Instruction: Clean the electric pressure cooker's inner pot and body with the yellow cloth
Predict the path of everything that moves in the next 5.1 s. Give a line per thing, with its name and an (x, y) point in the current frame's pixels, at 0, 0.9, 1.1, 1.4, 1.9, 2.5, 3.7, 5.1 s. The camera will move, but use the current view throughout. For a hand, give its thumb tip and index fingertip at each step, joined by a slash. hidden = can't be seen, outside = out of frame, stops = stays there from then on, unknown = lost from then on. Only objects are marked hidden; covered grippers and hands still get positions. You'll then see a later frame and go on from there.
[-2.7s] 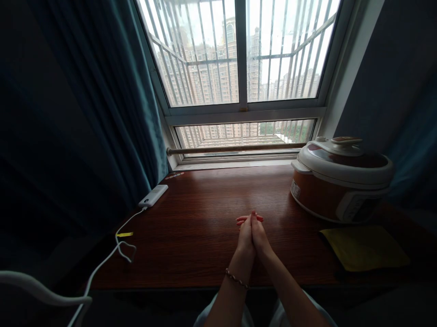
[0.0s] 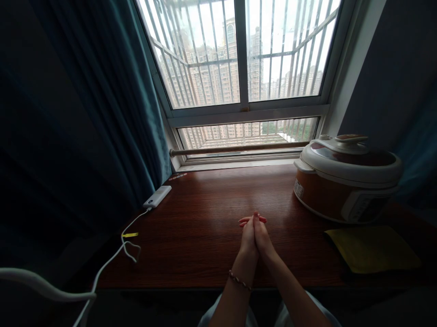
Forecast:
yellow cloth: (372, 249) (372, 249) (372, 249) (372, 249) (311, 237) (246, 226) (178, 255) hidden
left hand: (257, 215)/(263, 221) (257, 212)/(265, 220) (259, 210)/(269, 216) (268, 218)/(269, 215) (273, 224)/(275, 224) (270, 234)/(263, 222) (192, 250)/(184, 240) unknown
right hand: (258, 212)/(241, 223) (257, 212)/(243, 216) (258, 212)/(251, 211) (276, 210)/(291, 206) (288, 211)/(292, 212) (269, 215)/(270, 214) (250, 225)/(252, 225) (249, 228)/(252, 228)

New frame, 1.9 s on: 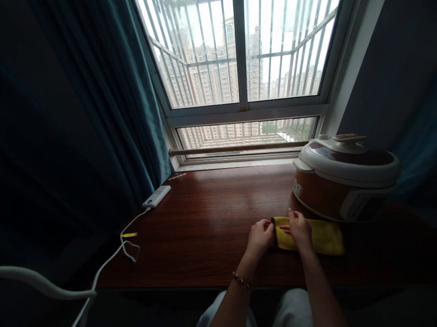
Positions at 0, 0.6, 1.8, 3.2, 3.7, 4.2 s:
yellow cloth: (309, 236) (245, 225) (177, 255) hidden hidden (177, 255)
left hand: (272, 224)/(274, 224) (269, 233)/(262, 222) (192, 250)/(183, 239) unknown
right hand: (287, 211)/(291, 212) (268, 214)/(269, 214) (249, 225)/(251, 224) (248, 227)/(251, 228) stops

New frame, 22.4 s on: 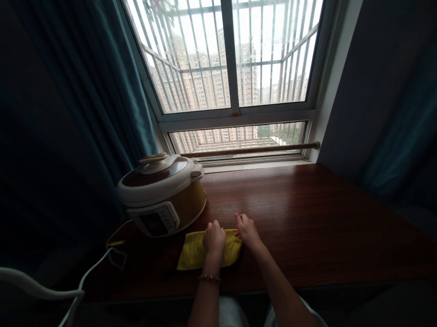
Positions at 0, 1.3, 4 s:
yellow cloth: (210, 250) (262, 243) (262, 248)
electric pressure cooker: (163, 195) (163, 195) (210, 193)
left hand: (221, 228)/(220, 228) (242, 233)/(238, 227) (172, 169)/(174, 174)
right hand: (237, 214)/(236, 223) (265, 235)/(264, 228) unknown

